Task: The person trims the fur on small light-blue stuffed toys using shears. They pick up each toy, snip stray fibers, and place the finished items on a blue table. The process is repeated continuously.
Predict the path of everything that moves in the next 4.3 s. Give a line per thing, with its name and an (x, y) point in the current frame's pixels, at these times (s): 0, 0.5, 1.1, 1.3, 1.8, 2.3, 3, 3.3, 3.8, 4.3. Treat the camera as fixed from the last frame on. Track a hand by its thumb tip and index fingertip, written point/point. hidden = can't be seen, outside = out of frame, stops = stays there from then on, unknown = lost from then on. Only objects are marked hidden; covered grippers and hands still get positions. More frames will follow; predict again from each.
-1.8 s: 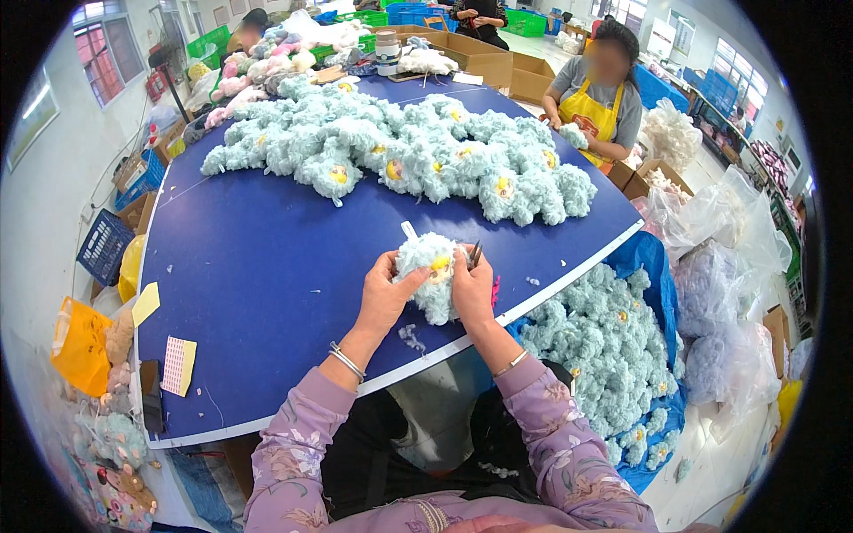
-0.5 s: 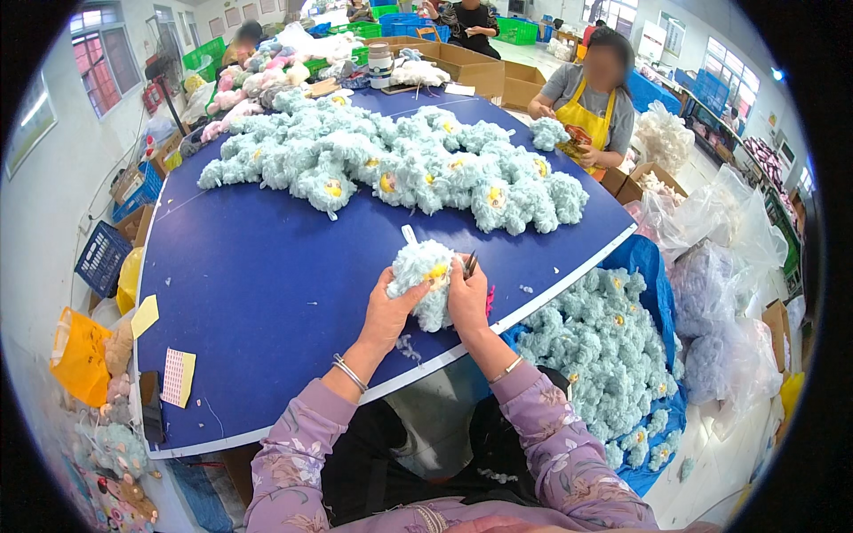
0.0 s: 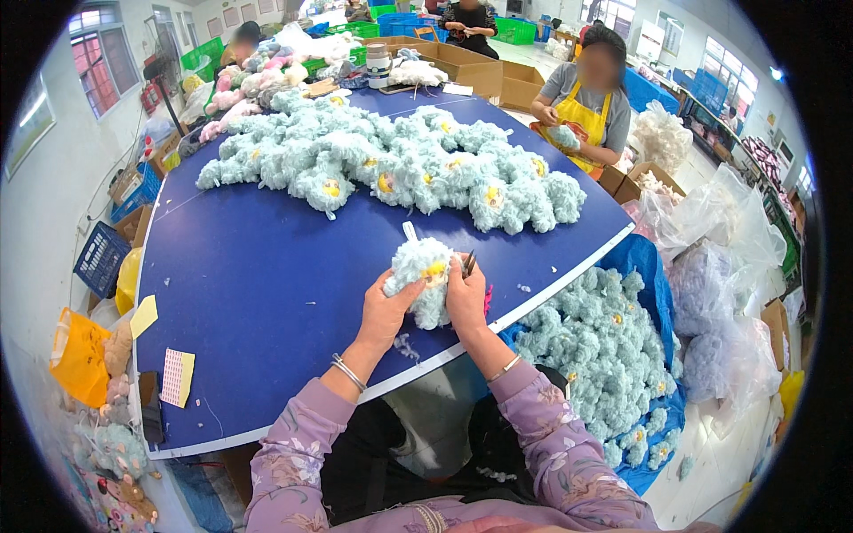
light-blue plush toy: (422, 278) (424, 283) (422, 288) (425, 294) (423, 295) (425, 297) (429, 291) (430, 291) (428, 298) (427, 300)
left hand: (422, 282)/(416, 266) (423, 289)/(423, 272) (414, 284)/(418, 275) (418, 284)/(424, 277) (417, 283)/(418, 285) (433, 298)/(434, 283) (430, 294)/(426, 284) (431, 293)/(429, 280) (431, 298)/(433, 280) (397, 279)/(426, 277)

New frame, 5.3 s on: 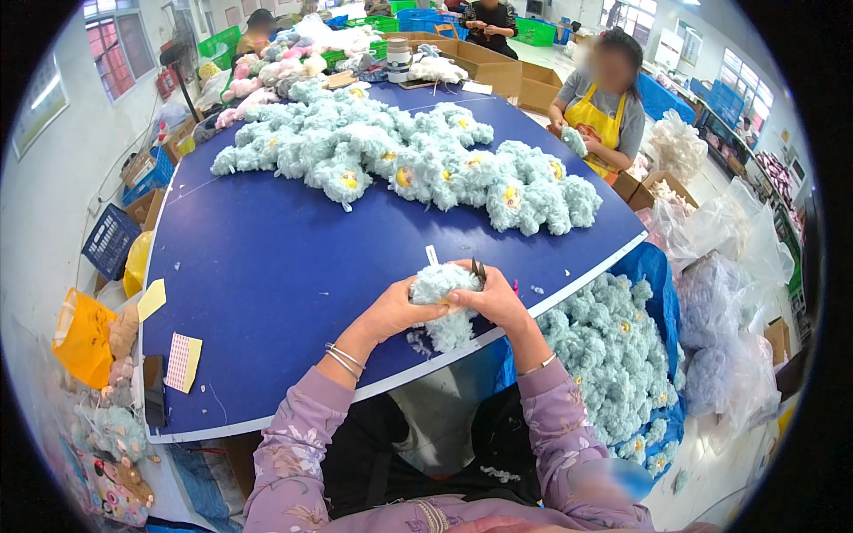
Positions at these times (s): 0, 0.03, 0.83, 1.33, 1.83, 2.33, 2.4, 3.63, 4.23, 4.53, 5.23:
light-blue plush toy: (444, 300) (445, 299) (441, 293) (441, 297) (429, 270) (421, 277) (422, 277) (417, 273) (428, 320) (431, 301) (435, 303)
small black shears: (478, 272) (479, 272) (479, 266) (475, 263) hidden hidden hidden hidden (458, 283) (468, 277) (473, 272)
left hand: (444, 309)/(447, 286) (444, 309)/(447, 286) (436, 298)/(432, 273) (433, 297)/(433, 269) (414, 270)/(428, 263) (407, 270)/(424, 257) (408, 271)/(421, 252) (416, 278)/(413, 252) (420, 271)/(439, 278) (403, 258)/(400, 253) (430, 274)/(429, 284)
right hand: (448, 296)/(444, 272) (448, 296)/(445, 272) (447, 298)/(448, 267) (448, 296)/(443, 271) (423, 292)/(446, 258) (422, 301)/(431, 265) (423, 300)/(432, 265) (415, 309)/(423, 269) (442, 287)/(460, 295) (453, 271)/(469, 284) (451, 266)/(469, 282)

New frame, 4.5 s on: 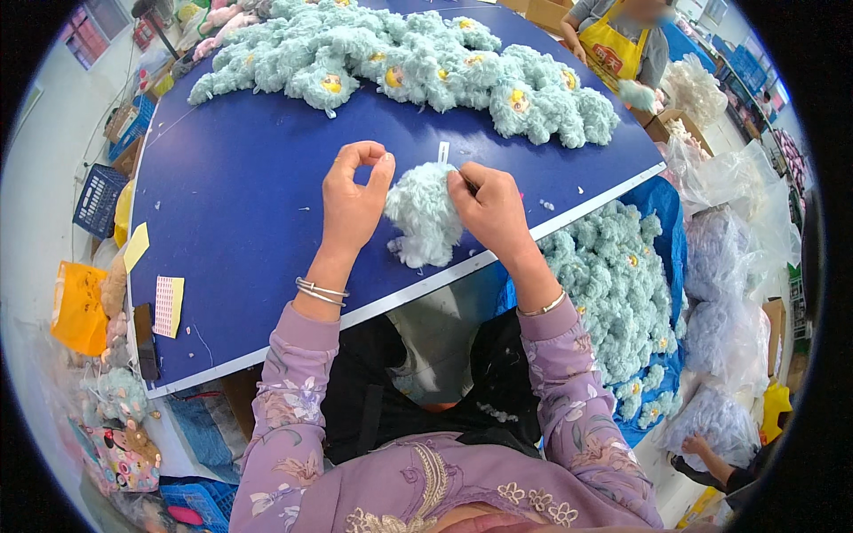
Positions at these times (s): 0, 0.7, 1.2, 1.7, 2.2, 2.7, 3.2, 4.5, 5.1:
light-blue plush toy: (425, 213) (430, 215) (433, 236) (436, 243) (434, 263) (437, 255) (647, 156) hidden hidden
small black shears: (468, 185) (474, 180) (457, 197) (457, 203) (435, 219) (441, 205) hidden (497, 176) hidden
light-blue plush toy: hidden hidden hidden hidden hidden hidden hidden (444, 197) (465, 213)
light-blue plush toy: hidden hidden hidden hidden hidden hidden hidden (332, 117) (388, 83)
left hand: (392, 164)/(389, 158) (423, 182)/(422, 193) (430, 208)/(407, 210) (431, 215)/(417, 209) (433, 225)/(430, 216) (427, 214)/(431, 202) (553, 142)/(554, 103) (386, 87)/(366, 91) (454, 239)/(462, 183)
right hand: (451, 178)/(469, 193) (448, 172)/(469, 191) (439, 193)/(463, 202) (441, 196)/(465, 206) (427, 222)/(440, 219) (430, 203)/(449, 209) (497, 160)/(491, 166) (480, 169)/(482, 187) (491, 155)/(479, 160)

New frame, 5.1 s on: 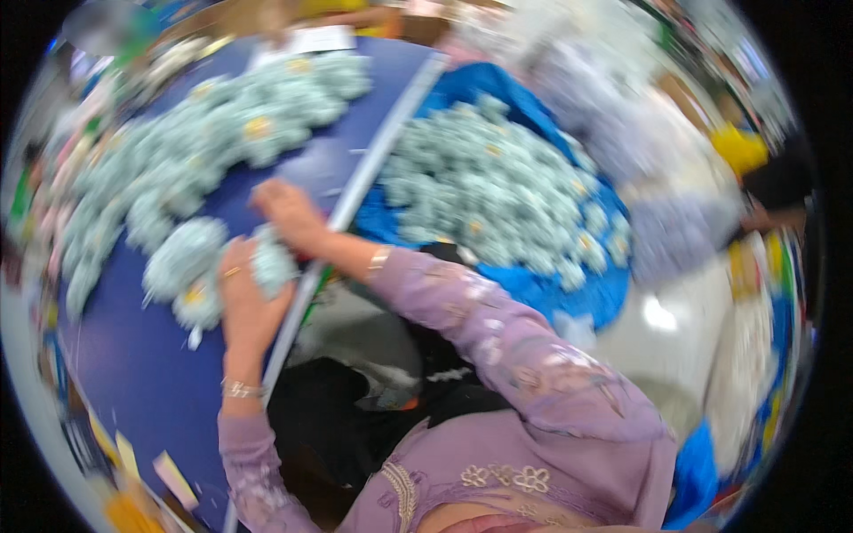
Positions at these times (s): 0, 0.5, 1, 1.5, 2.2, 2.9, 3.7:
small black shears: hidden hidden hidden hidden (320, 101) (408, 20) (377, 36)
light-blue plush toy: (271, 263) (195, 279) (201, 271) (195, 275) (211, 128) outside outside
left hand: (281, 286)/(248, 245) (170, 284)/(162, 271) (171, 276)/(182, 261) (169, 282)/(179, 266) (189, 280)/(198, 256) (233, 278)/(244, 269) (229, 276)/(241, 267)
right hand: (255, 201)/(256, 209) (214, 280)/(218, 247) (221, 298)/(240, 268) (231, 304)/(235, 276) (290, 126)/(273, 130) (388, 15)/(306, 39) (374, 29)/(263, 79)

